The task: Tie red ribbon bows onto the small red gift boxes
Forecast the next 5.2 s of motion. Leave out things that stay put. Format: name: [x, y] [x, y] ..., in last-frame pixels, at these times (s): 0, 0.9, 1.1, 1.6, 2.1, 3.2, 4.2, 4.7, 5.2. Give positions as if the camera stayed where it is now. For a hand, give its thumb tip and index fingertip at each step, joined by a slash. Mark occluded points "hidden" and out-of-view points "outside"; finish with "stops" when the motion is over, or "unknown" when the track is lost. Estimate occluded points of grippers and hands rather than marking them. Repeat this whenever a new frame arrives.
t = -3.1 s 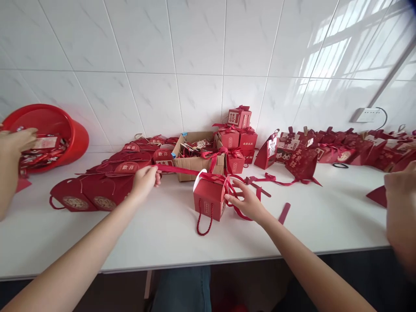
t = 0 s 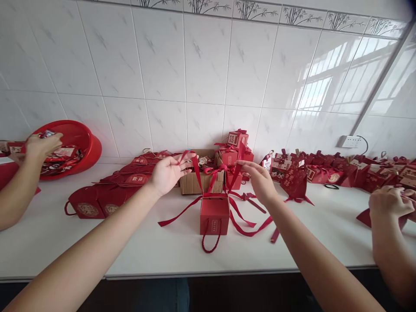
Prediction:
red satin ribbon: [216, 194] [217, 194] [219, 165] [220, 168] [217, 176] [219, 198] stops
left hand: [182, 160]/[194, 156] [203, 158]/[200, 157] [212, 159]/[209, 159] [220, 165]/[217, 162] [217, 171]/[219, 174] [167, 208]/[170, 202] [187, 207]/[186, 218] [204, 198]/[204, 195] [204, 192]/[201, 203]
right hand: [246, 164]/[237, 162] [240, 157]/[240, 161] [229, 157]/[230, 161] [220, 158]/[219, 164] [223, 178]/[218, 179] [256, 199]/[255, 207] [241, 201]/[251, 213] [242, 191]/[236, 208] [236, 190]/[234, 192]

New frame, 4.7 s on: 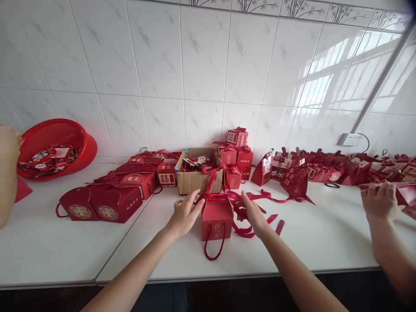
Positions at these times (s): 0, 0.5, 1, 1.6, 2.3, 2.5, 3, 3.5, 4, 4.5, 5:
red satin ribbon: [211, 198] [212, 199] [213, 199] [215, 203] [217, 207] [217, 208] [236, 221] stops
left hand: [201, 199]/[201, 195] [202, 193]/[198, 204] [193, 193]/[190, 203] [193, 203]/[189, 214] [178, 204]/[174, 212] [180, 203]/[174, 213] [180, 183]/[177, 182] [214, 147]/[205, 135] [198, 153]/[194, 139] [212, 205]/[215, 205] [211, 212]/[215, 209]
right hand: [241, 192]/[235, 209] [235, 190]/[233, 192] [240, 188]/[243, 205] [239, 195]/[238, 205] [254, 197]/[253, 197] [266, 194]/[263, 197] [253, 177]/[250, 174] [227, 151]/[234, 164] [239, 154]/[241, 163] [225, 198]/[231, 199] [221, 211]/[221, 211]

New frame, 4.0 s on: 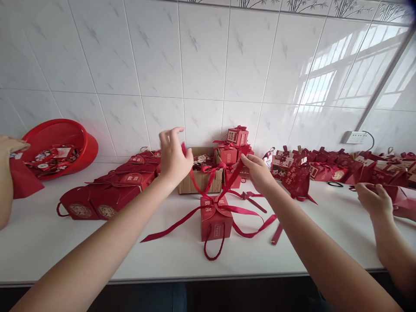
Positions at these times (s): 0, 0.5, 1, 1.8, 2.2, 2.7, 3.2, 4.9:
small red gift box with cord handle: [216, 220] [217, 223] [216, 224] [220, 222] [219, 221] [219, 222] [217, 223] [222, 233]
red satin ribbon: [215, 199] [218, 199] [217, 201] [223, 201] [223, 203] [223, 203] [223, 204] [237, 215]
left hand: [196, 152]/[192, 138] [211, 204]/[214, 204] [210, 211]/[214, 208] [219, 204]/[220, 207] [218, 204]/[219, 209] [218, 205]/[219, 209] [222, 209]/[220, 212] unknown
right hand: [238, 152]/[240, 162] [224, 197]/[230, 198] [220, 211]/[220, 210] [260, 160]/[257, 172] [261, 179]/[263, 186] [262, 174]/[265, 182] [249, 150]/[247, 163] [247, 216]/[239, 214]

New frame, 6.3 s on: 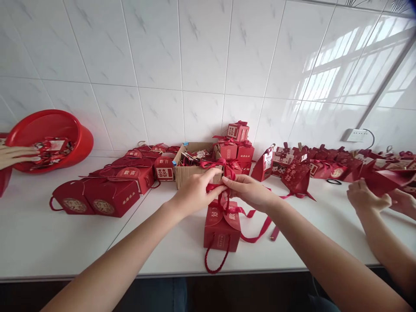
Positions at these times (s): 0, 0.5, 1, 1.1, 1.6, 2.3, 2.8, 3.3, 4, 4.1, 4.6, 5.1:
red satin ribbon: [224, 192] [224, 192] [232, 194] [233, 193] [224, 201] [224, 196] [227, 196] [230, 178] [228, 179] [229, 178] [223, 213] [225, 211]
left hand: [223, 188]/[224, 178] [213, 159]/[206, 147] [231, 194]/[228, 193] [238, 204]/[234, 201] [225, 176]/[223, 184] [227, 150]/[229, 151] [233, 151]/[238, 155] [243, 164]/[235, 156] [228, 166]/[227, 167] [225, 168]/[225, 164] [162, 205]/[167, 200] [209, 214]/[207, 220]
right hand: [223, 179]/[222, 191] [228, 175]/[224, 179] [224, 170]/[245, 181] [223, 170]/[246, 180] [240, 173]/[240, 179] [245, 157]/[242, 168] [247, 151]/[245, 159] [245, 156]/[244, 169] [241, 181]/[231, 180] [244, 179]/[232, 176] [281, 224]/[283, 236] [254, 218]/[250, 223]

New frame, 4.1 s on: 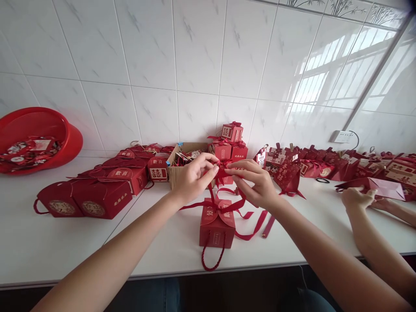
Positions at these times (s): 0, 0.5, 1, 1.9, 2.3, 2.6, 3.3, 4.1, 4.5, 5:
small red gift box with cord handle: [217, 225] [217, 225] [217, 225] [217, 225] [217, 225] [217, 225] [217, 225] [214, 228] [213, 229] [208, 234]
red satin ribbon: [221, 177] [217, 212] [218, 210] [220, 210] [219, 211] [218, 212] [214, 212] [223, 209] [220, 202] [217, 205]
red satin ribbon: [211, 204] [211, 204] [211, 204] [211, 204] [218, 204] [218, 206] [211, 214] stops
left hand: [218, 168]/[218, 164] [155, 205]/[161, 201] [203, 213]/[200, 219] [207, 206]/[200, 217] [205, 206]/[204, 220] [203, 203]/[195, 218] [190, 199]/[191, 200] [211, 219]/[220, 202] [212, 213]/[217, 195] [220, 197]/[220, 198]
right hand: [236, 178]/[225, 175] [272, 221]/[274, 233] [246, 217]/[242, 221] [234, 212]/[241, 229] [239, 203]/[239, 229] [234, 206]/[243, 222] [248, 215]/[262, 233] [239, 203]/[238, 210] [229, 200]/[224, 199] [216, 204]/[216, 208]

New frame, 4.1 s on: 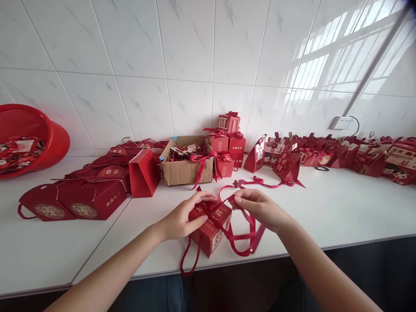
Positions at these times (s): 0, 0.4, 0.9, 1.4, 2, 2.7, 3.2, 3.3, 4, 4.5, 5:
small red gift box with cord handle: [211, 226] [209, 228] [205, 233] [205, 233] [201, 234] stops
red satin ribbon: [220, 205] [216, 198] [213, 202] [205, 202] [205, 200] [202, 203] [201, 205] [200, 205] [202, 208] [203, 208] [201, 211]
left hand: [208, 217]/[216, 197] [209, 210]/[213, 191] [216, 193]/[216, 194] [198, 201]/[194, 211] [219, 184]/[217, 173] [201, 209]/[197, 207] [193, 210]/[198, 214] [191, 210]/[198, 214] [200, 214]/[202, 213] [196, 209]/[200, 211] [197, 212]/[200, 206]
right hand: [236, 198]/[236, 206] [226, 196]/[221, 195] [212, 201]/[212, 205] [211, 200]/[212, 207] [203, 209]/[208, 220] [203, 206]/[210, 203] [208, 208]/[201, 212] [208, 207]/[203, 211] [202, 209]/[200, 218] [215, 206]/[211, 203] [203, 203]/[201, 201]

